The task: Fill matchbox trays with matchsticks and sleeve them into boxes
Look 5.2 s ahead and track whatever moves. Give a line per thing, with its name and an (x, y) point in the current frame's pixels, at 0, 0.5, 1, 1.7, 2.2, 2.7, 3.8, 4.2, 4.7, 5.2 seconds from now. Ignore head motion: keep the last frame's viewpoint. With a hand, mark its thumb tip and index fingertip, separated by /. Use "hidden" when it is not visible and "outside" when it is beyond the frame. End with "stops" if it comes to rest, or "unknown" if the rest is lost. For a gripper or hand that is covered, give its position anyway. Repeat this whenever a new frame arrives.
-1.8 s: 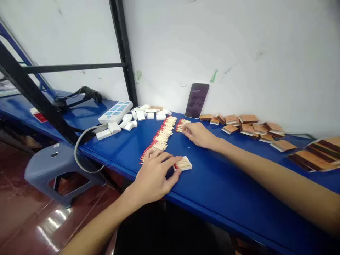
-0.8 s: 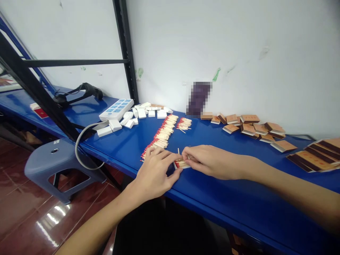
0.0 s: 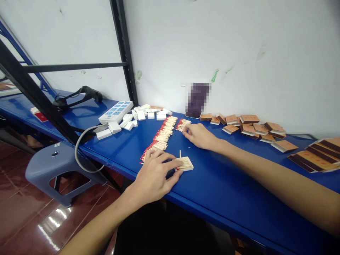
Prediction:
red-tipped matchsticks: (182, 131) (181, 143) (188, 156) (181, 162) hidden hidden hidden hidden hidden hidden
red-tipped matchsticks: hidden hidden hidden hidden (181, 130) (180, 131) (179, 159) hidden hidden hidden
red-tipped matchsticks: hidden hidden hidden hidden hidden hidden hidden hidden (182, 129) (183, 142)
left hand: (182, 171)/(184, 166) (181, 173)/(185, 166) (181, 173)/(187, 169) (181, 172)/(188, 167) (181, 172)/(186, 163) (181, 173)/(185, 166) (180, 171)/(185, 165) (180, 172)/(184, 163) (180, 170)/(184, 162) (179, 171)/(185, 153)
right hand: (184, 133)/(184, 135) (186, 142)/(188, 146) (193, 154)/(199, 158) (186, 161)/(191, 163) (184, 132)/(183, 132) (183, 132)/(183, 135) (182, 157)/(186, 164) (185, 131)/(184, 133) (185, 130)/(184, 133) (188, 140)/(189, 143)

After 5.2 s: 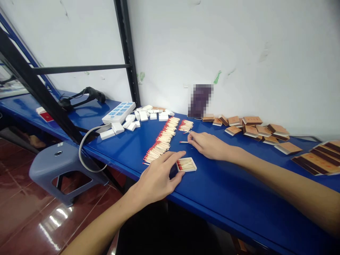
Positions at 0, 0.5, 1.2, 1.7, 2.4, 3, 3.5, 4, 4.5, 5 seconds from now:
red-tipped matchsticks: hidden hidden (188, 132) (188, 131) (185, 160) hidden hidden hidden hidden hidden
red-tipped matchsticks: hidden hidden hidden hidden hidden hidden (184, 129) (186, 149) (183, 161) hidden
left hand: (182, 171)/(187, 154) (182, 171)/(185, 166) (182, 171)/(186, 163) (183, 172)/(186, 164) (182, 171)/(188, 157) (182, 172)/(186, 163) (182, 171)/(186, 162) (182, 171)/(188, 155) (182, 171)/(187, 167) (181, 169)/(186, 159)
right hand: (191, 140)/(191, 144) (189, 153)/(190, 156) (190, 131)/(191, 134) (191, 131)/(191, 133) (190, 160)/(195, 166) (187, 131)/(185, 132) (186, 131)/(185, 133) (190, 147)/(193, 152) (188, 164)/(192, 169) (234, 137)/(223, 132)

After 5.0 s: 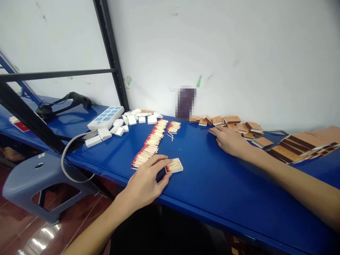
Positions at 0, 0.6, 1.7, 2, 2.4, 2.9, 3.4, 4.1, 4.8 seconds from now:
brown matchbox sleeve: (215, 131) (255, 160) (194, 165) (189, 165) (176, 176) (254, 144) (278, 147) (278, 151) (278, 154)
white matchbox tray: hidden hidden hidden hidden hidden hidden hidden (149, 117) (141, 120)
left hand: (169, 171)/(174, 161) (169, 172)/(173, 154) (172, 175)/(178, 157) (173, 176)/(175, 156) (180, 191)/(177, 153) (177, 189)/(180, 163) (170, 172)/(174, 165) (149, 123)/(150, 118) (144, 126)/(144, 116)
right hand: (218, 136)/(209, 133) (202, 165)/(196, 167) (191, 175)/(181, 156) (186, 173)/(177, 156) (178, 186)/(169, 174) (248, 149)/(244, 141) (274, 151)/(274, 148) unknown

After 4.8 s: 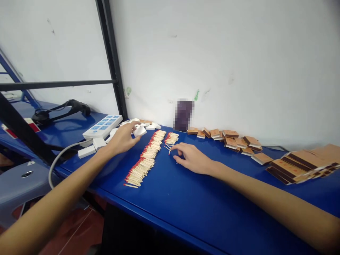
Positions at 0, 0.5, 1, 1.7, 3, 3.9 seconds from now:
white matchbox tray: (139, 131) (178, 197) (173, 192) (173, 193) (174, 189) (172, 188)
red-tipped matchsticks: (168, 148) (171, 150) (169, 153) (170, 155) hidden hidden
left hand: (142, 137)/(143, 126) (178, 207)/(188, 184) (176, 201)/(179, 178) (178, 201)/(179, 177) (177, 198)/(174, 193) (174, 196)/(177, 184)
right hand: (177, 157)/(173, 152) (175, 154)/(173, 154) (174, 153)/(173, 156) (175, 153)/(173, 154) (182, 167)/(181, 171) (174, 147)/(174, 149)

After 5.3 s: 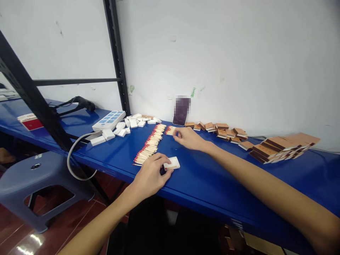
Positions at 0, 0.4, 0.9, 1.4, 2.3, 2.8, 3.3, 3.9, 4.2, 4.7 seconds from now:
red-tipped matchsticks: hidden (169, 133) (170, 132) (175, 143) hidden hidden hidden hidden hidden hidden
left hand: (171, 169)/(172, 166) (170, 168)/(172, 165) (170, 168)/(172, 165) (166, 167)/(167, 162) (171, 170)/(173, 168) (171, 169)/(172, 168) (169, 169)/(171, 156) (170, 169)/(172, 166) (173, 171)/(173, 168) (173, 172)/(173, 168)
right hand: (176, 137)/(174, 139) (171, 134)/(171, 137) (173, 135)/(173, 139) (177, 143)/(178, 147) (173, 133)/(172, 136) (173, 138)/(175, 141) (176, 141)/(179, 143) (174, 156)/(178, 158) (176, 147)/(177, 146) (181, 145)/(174, 147)

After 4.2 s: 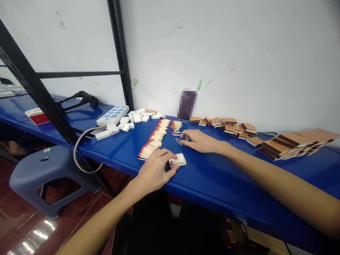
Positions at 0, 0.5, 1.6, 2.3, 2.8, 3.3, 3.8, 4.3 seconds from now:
red-tipped matchstick: (178, 142) (179, 142) (175, 151) hidden hidden hidden hidden hidden
red-tipped matchsticks: hidden hidden hidden (177, 135) (176, 147) hidden hidden hidden
red-tipped matchsticks: hidden hidden hidden hidden hidden hidden (176, 132) (177, 145)
left hand: (177, 165)/(177, 162) (178, 166)/(178, 163) (174, 164)/(174, 151) (176, 166)/(177, 164) (174, 163)/(173, 144) (175, 164)/(174, 165) (175, 165)/(175, 163) (174, 164)/(175, 151)
right hand: (181, 142)/(181, 141) (185, 139)/(178, 141) (179, 151)/(182, 154) (179, 135)/(178, 136) (180, 146)/(183, 150) (181, 138)/(179, 137) (178, 132)/(178, 134) (180, 144)/(184, 147)

